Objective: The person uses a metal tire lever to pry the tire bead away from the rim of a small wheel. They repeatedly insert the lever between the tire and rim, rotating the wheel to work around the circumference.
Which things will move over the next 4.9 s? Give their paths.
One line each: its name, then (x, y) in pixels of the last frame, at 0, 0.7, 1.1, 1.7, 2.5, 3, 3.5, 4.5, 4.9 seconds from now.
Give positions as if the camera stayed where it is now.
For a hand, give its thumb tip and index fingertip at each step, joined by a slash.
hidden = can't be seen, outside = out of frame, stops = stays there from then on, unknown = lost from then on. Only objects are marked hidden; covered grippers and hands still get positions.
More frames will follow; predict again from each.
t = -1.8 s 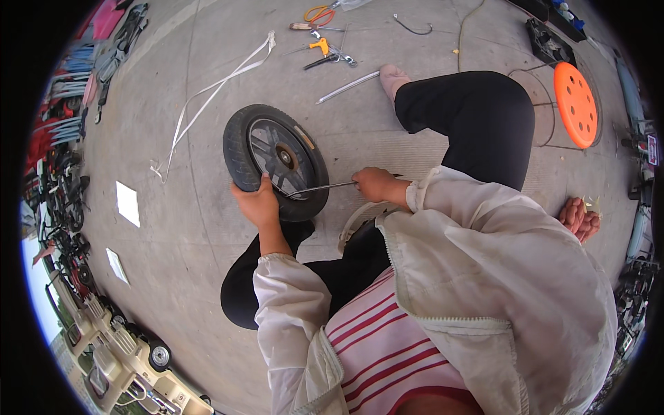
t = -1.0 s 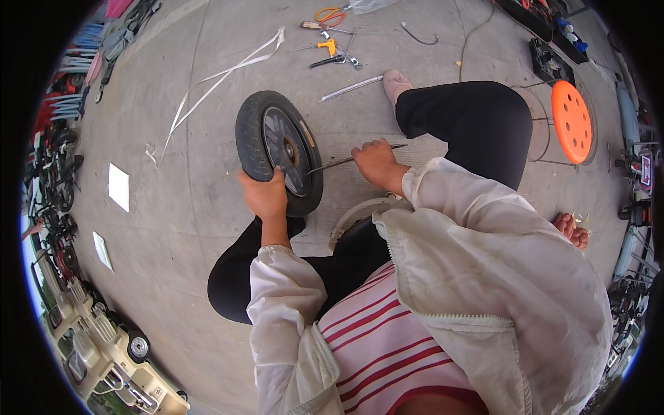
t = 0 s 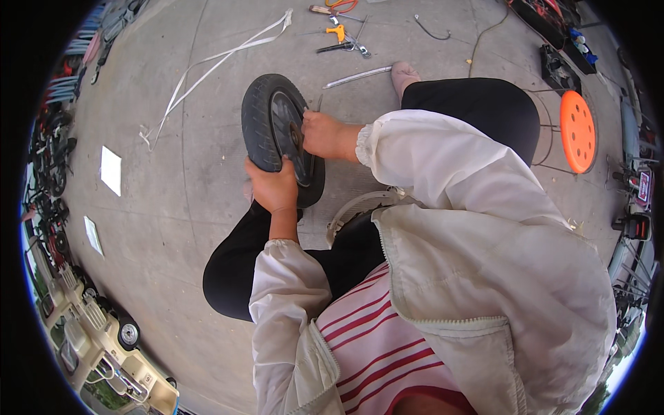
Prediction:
small wheel with black tire: (282, 139) (279, 137) (277, 136) (275, 123) (280, 145) (278, 144) stops
metal tire lever: (313, 137) (357, 170) (356, 181) (345, 177) (347, 180) (349, 178) (350, 180) (363, 131) (371, 143)
left hand: (286, 157)/(249, 156) (270, 148)/(234, 148) (268, 146)/(234, 146) (280, 147)/(249, 151) (283, 159)/(246, 164) (272, 159)/(237, 162) (272, 158)/(236, 162) (269, 156)/(234, 158) (273, 154)/(236, 156)
right hand: (317, 145)/(318, 141) (376, 173)/(372, 171) (381, 190)/(380, 189) (345, 183)/(352, 181) (349, 189)/(357, 186) (359, 184)/(360, 184) (359, 185)/(359, 184) (362, 138)/(360, 129) (374, 156)/(377, 155)

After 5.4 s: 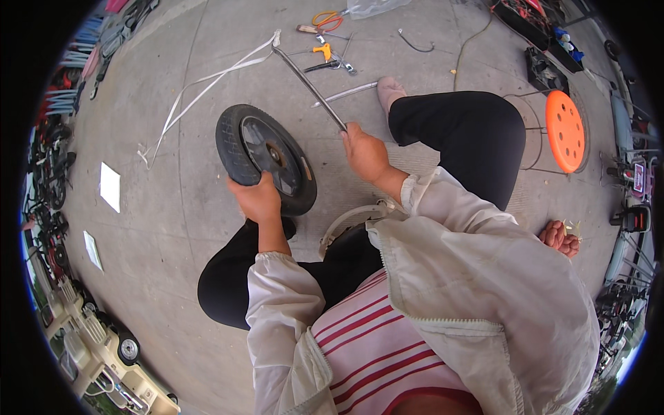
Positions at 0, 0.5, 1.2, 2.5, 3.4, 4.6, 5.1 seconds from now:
metal tire lever: (330, 112) (364, 160) (363, 162) (322, 130) (315, 142) (320, 115) (325, 154)
right hand: (345, 140)/(352, 139) (374, 180)/(374, 180) (370, 176)/(372, 179) (328, 144)/(334, 143) (324, 158)/(328, 151) (331, 131)/(334, 138) (330, 160)/(339, 162)

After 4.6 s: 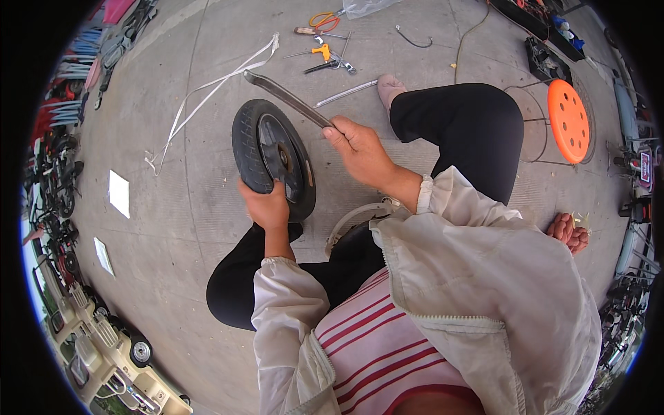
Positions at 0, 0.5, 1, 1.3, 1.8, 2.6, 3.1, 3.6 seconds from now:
metal tire lever: (316, 117) (326, 155) (345, 153) (330, 170) (300, 181) (324, 178) (339, 195) (339, 196)
left hand: (279, 179)/(241, 177) (275, 180)/(241, 176) (276, 183)/(242, 179) (289, 194)/(254, 190) (283, 204)/(250, 199) (276, 198)/(243, 195) (268, 191)/(237, 187) (266, 189)/(235, 184)
right hand: (327, 133)/(332, 139) (331, 161)/(340, 162) (341, 158)/(346, 158) (335, 174)/(335, 172) (309, 183)/(309, 179) (329, 178)/(329, 177) (344, 201)/(339, 196) (344, 202)/(341, 198)

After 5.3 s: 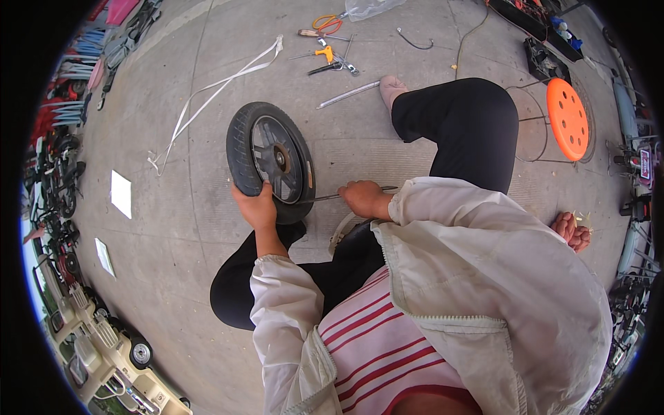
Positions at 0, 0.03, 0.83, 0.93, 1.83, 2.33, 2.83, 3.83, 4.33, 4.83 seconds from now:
small wheel with black tire: (271, 162) (271, 162) (270, 161) (270, 160) (267, 158) (269, 153) (284, 168) (276, 164) (273, 166) (284, 166)
metal tire lever: (341, 195) (342, 195) (341, 197) (341, 196) (351, 193) (346, 187) (360, 162) (339, 188) (360, 176) (337, 170)
left hand: (267, 181)/(238, 178) (267, 181)/(238, 178) (266, 178)/(234, 177) (265, 176)/(234, 176) (246, 163)/(234, 168) (280, 170)/(252, 172) (278, 171)/(258, 176) (274, 176)/(243, 176) (271, 183)/(249, 180) (294, 202)/(268, 195)
right hand: (349, 200)/(346, 196) (350, 200)/(347, 196) (350, 202)/(350, 197) (350, 203)/(351, 197) (354, 202)/(357, 197) (347, 192)/(355, 190) (351, 178)/(357, 169) (346, 194)/(347, 191) (360, 179)/(361, 178) (339, 176)/(340, 173)

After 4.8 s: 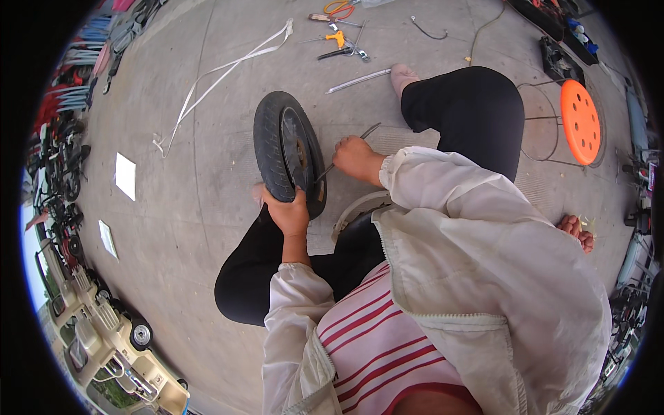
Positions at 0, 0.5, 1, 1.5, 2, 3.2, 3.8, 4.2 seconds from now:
small wheel with black tire: (289, 151) (289, 153) (287, 154) (280, 152) (274, 152) (273, 158) (279, 141) (277, 141)
metal tire lever: (343, 157) (321, 159) (326, 160) (342, 167) (350, 174) (354, 184) (368, 165) (374, 159)
left hand: (299, 188)/(273, 180) (299, 191)/(270, 182) (294, 191)/(268, 182) (277, 176)/(252, 172) (263, 169)/(244, 170) (257, 166)/(243, 175) (275, 146)/(261, 142) (285, 144)/(258, 142)
right hand: (345, 163)/(346, 160) (323, 169)/(324, 167) (327, 162)/(329, 161) (343, 171)/(342, 170) (346, 183)/(345, 179) (361, 189)/(361, 186) (359, 173)/(360, 167) (365, 164)/(366, 160)

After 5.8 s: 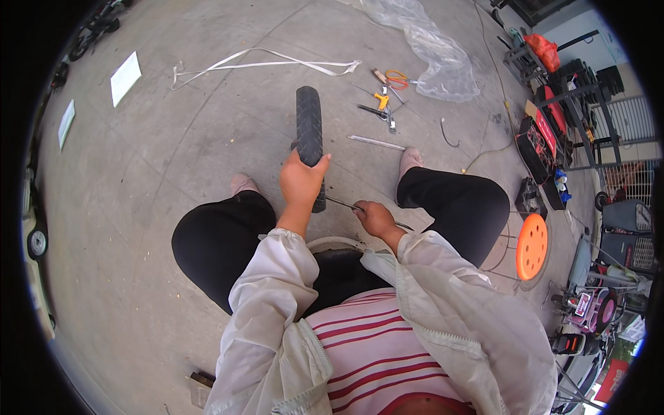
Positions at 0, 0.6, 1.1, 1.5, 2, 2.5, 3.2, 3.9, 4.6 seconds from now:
left hand: (326, 156)/(305, 154) (319, 152)/(303, 158) (319, 152)/(304, 159) (322, 153)/(300, 152) (324, 157)/(297, 152) (321, 156)/(295, 151) (326, 161)/(300, 147) (303, 171)/(279, 156) (298, 161)/(272, 153)

